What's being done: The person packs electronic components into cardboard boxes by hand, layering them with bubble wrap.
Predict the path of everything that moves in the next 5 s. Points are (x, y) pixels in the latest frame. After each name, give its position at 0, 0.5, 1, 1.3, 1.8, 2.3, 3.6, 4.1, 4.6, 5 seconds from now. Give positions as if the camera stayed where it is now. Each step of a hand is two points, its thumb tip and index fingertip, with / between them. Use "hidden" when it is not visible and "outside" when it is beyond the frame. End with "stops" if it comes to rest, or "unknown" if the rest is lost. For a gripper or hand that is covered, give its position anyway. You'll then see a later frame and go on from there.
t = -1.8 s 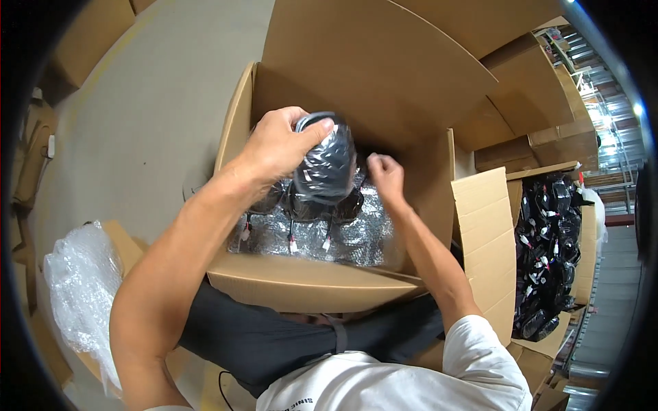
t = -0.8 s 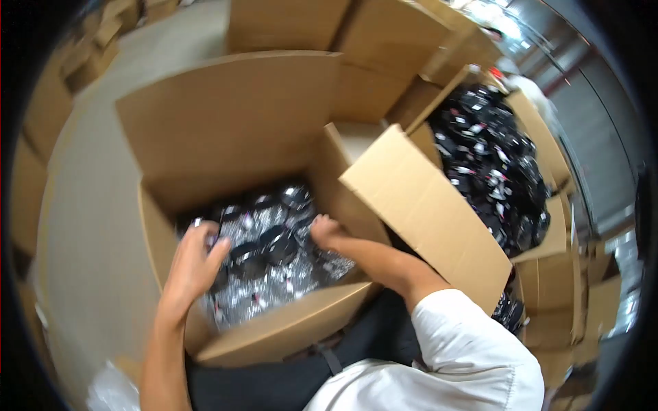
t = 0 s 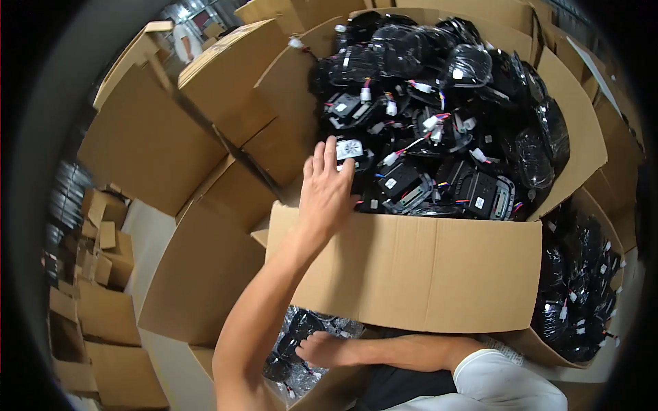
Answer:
black plastic-wrapped component: (347, 109) (355, 105) (225, 279) (216, 379) (261, 363) (296, 384) stops
black plastic-wrapped component: (352, 156) (299, 227) (224, 333) (245, 395) (213, 388) (208, 393) (326, 360) (328, 351) (316, 367) (316, 367)
left hand: (347, 193)/(346, 166) (361, 148)/(356, 137) (184, 350)/(192, 299) (211, 398)/(218, 372) (204, 390)/(207, 381) (201, 394)/(205, 388) (228, 380)/(227, 373) (231, 380)/(230, 371) (228, 347)/(229, 343) (382, 185)/(363, 170)
right hand: (312, 363)/(308, 353) (306, 366)/(304, 362) (292, 322)/(292, 322) (250, 351)/(236, 342) (273, 360)/(274, 346) (297, 372)/(307, 369) (313, 352)/(321, 352) (330, 356)/(335, 343) (283, 370)/(280, 357) (306, 372)/(304, 361)

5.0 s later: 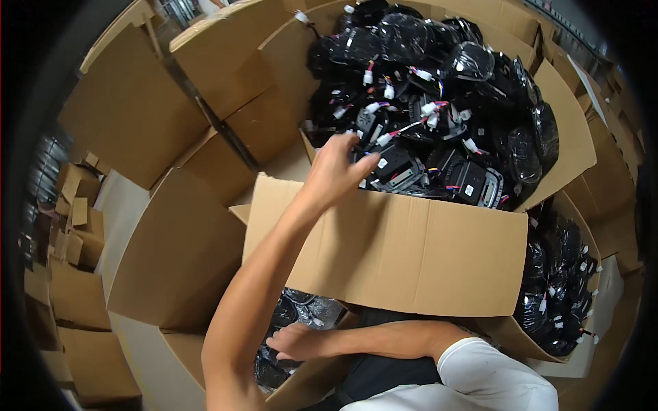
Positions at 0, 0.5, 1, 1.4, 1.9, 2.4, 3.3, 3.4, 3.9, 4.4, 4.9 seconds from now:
black plastic-wrapped component: hidden hidden (280, 159) (193, 350) (177, 329) (274, 340) (301, 335) stops
black plastic-wrapped component: (396, 169) (396, 170) (251, 228) (180, 387) (182, 376) (205, 375) (233, 360) (223, 363) (338, 291) (334, 301) (329, 295)
left hand: (377, 160)/(356, 144) (405, 125)/(395, 124) (210, 161)/(221, 164) (156, 353)/(159, 340) (164, 360)/(179, 351) (175, 360)/(194, 358) (205, 350)/(225, 353) (202, 349)/(225, 350) (219, 355)/(238, 357) (198, 359)/(216, 360) outside
right hand: (283, 356)/(281, 345) (289, 346)/(288, 344) (275, 345)/(272, 328) (244, 330)/(234, 339) (205, 293)/(195, 282) (271, 328)/(279, 316) (228, 373)/(201, 340) (222, 374)/(204, 353) (318, 287)/(325, 284) (341, 302)/(322, 292) (310, 307)/(307, 293)

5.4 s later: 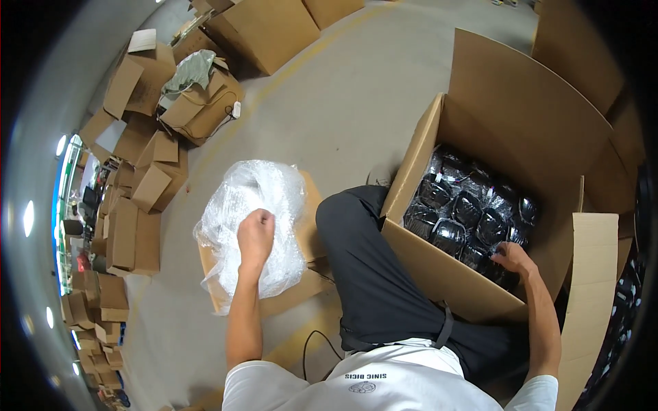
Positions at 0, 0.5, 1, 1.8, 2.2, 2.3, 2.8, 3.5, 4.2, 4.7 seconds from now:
bubble wrap sheet: (252, 226) (325, 177) (456, 204) (477, 209) (481, 218) stops
left hand: (262, 213)/(260, 213) (377, 223)/(376, 218) (459, 254)/(462, 217) (435, 238)/(440, 208) (420, 226)/(434, 204) (450, 212)/(457, 194) unknown
right hand: (493, 259)/(498, 250) (475, 190)/(473, 161) (522, 187)/(518, 191) (546, 220)/(547, 218) (487, 250)/(491, 245) (491, 233)/(499, 225) (482, 256)/(490, 251) (440, 303)/(437, 295) (500, 258)/(499, 260) (495, 252)/(498, 247)

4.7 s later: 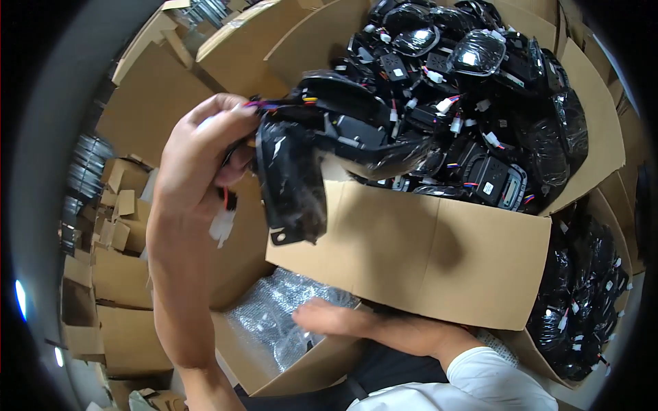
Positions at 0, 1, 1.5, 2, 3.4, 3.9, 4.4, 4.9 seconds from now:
black plastic-wrapped component: (344, 101) (209, 295) (250, 308) (255, 305) (243, 313) stops
black plastic-wrapped component: (370, 149) (273, 316) (294, 341) (267, 343) (258, 294) stops
black plastic-wrapped component: (292, 180) (247, 381) (259, 396) (240, 382) (221, 367) (270, 273) stops
black plastic-wrapped component: hidden hidden (252, 370) (233, 358) (228, 352) (228, 352) (228, 352) (250, 354)
left hand: (251, 107)/(247, 117) (227, 358)/(233, 362) (242, 378)/(254, 385) (227, 370)/(234, 374) (207, 364)/(213, 361) (243, 368)/(227, 353) (233, 357)/(223, 346) (215, 357)/(206, 350)
right hand: (305, 325)/(303, 320) (219, 311)/(220, 300) (246, 298)/(252, 300) (258, 303)/(269, 303) (262, 315)/(279, 325) (263, 267)/(268, 269) (268, 268)/(263, 257) (285, 327)/(271, 331)

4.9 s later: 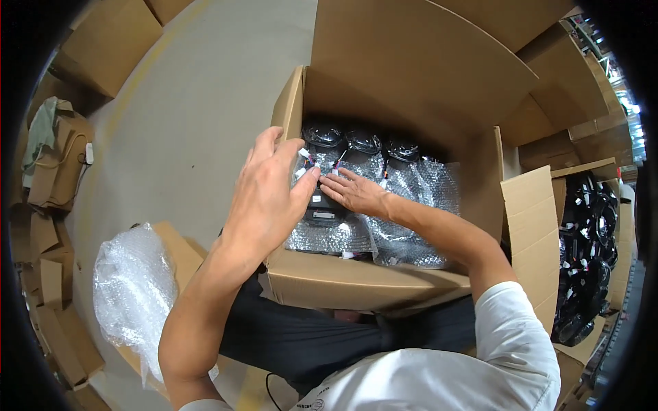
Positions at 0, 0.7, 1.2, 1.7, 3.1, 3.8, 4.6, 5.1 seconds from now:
black plastic-wrapped component: (325, 203) (348, 179) (443, 161) (436, 162) stops
black plastic-wrapped component: hidden hidden hidden hidden (597, 295) (496, 299) (485, 220) (415, 163)
black plastic-wrapped component: hidden hidden hidden hidden hidden (425, 247) (336, 165) (264, 108)
black plastic-wrapped component: hidden hidden hidden hidden hidden (407, 250) (372, 224) (276, 177)
left hand: (309, 171)/(295, 142) (325, 172)/(315, 140) (364, 181)/(355, 149) (366, 215)/(369, 193) (378, 258)/(379, 236) (439, 204)/(439, 172) (414, 119)/(403, 138) (200, 71)/(238, 76)
right hand: (343, 198)/(323, 184) (359, 209)/(357, 180) (456, 157)/(455, 160) (403, 178)/(413, 169) (628, 250)/(627, 247) (455, 185)/(455, 176) (472, 224)/(499, 179) (429, 132)/(420, 135)

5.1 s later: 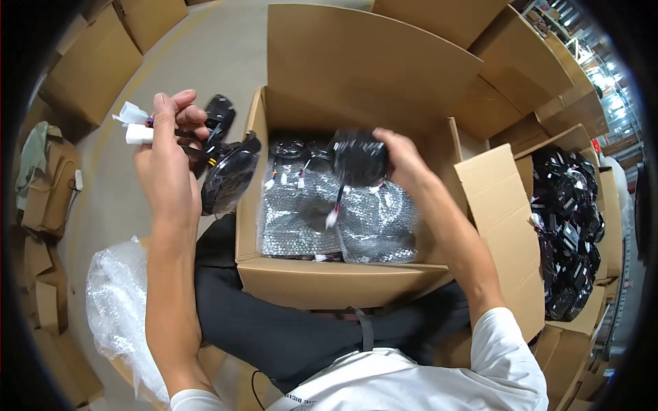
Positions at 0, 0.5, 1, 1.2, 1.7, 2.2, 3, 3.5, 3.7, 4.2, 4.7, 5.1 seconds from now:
black plastic-wrapped component: (360, 157) (285, 198) hidden hidden hidden (287, 196) stops
black plastic-wrapped component: (217, 121) (216, 132) (304, 121) (308, 125) (330, 195) (325, 194) stops
black plastic-wrapped component: (230, 177) (216, 171) (282, 201) (259, 199) (263, 189) (327, 140) (366, 201) (377, 201) stops
black plastic-wrapped component: hidden hidden hidden hidden hidden hidden hidden (541, 226) (541, 226) (534, 220) (527, 209) (527, 213)
left hand: (166, 95)/(195, 97) (143, 120)/(185, 111) (204, 105)/(254, 103) (212, 112)/(255, 120) (233, 108)/(259, 135) (240, 81)/(302, 83) (325, 129)/(322, 135) (333, 154)/(333, 157) (345, 169)/(341, 173) (349, 181)/(343, 185) (354, 209)/(348, 206) (357, 223)/(351, 215)
right hand: (376, 130)/(369, 134) (296, 182)/(311, 171) (321, 120)/(294, 126) (347, 111)/(330, 119) (347, 177)/(351, 180) (358, 131)/(311, 126) (373, 194)/(384, 186) (364, 249)/(368, 230) (511, 232)/(529, 206) (543, 205)/(542, 204) (534, 183)/(535, 181) (531, 191)/(530, 192)

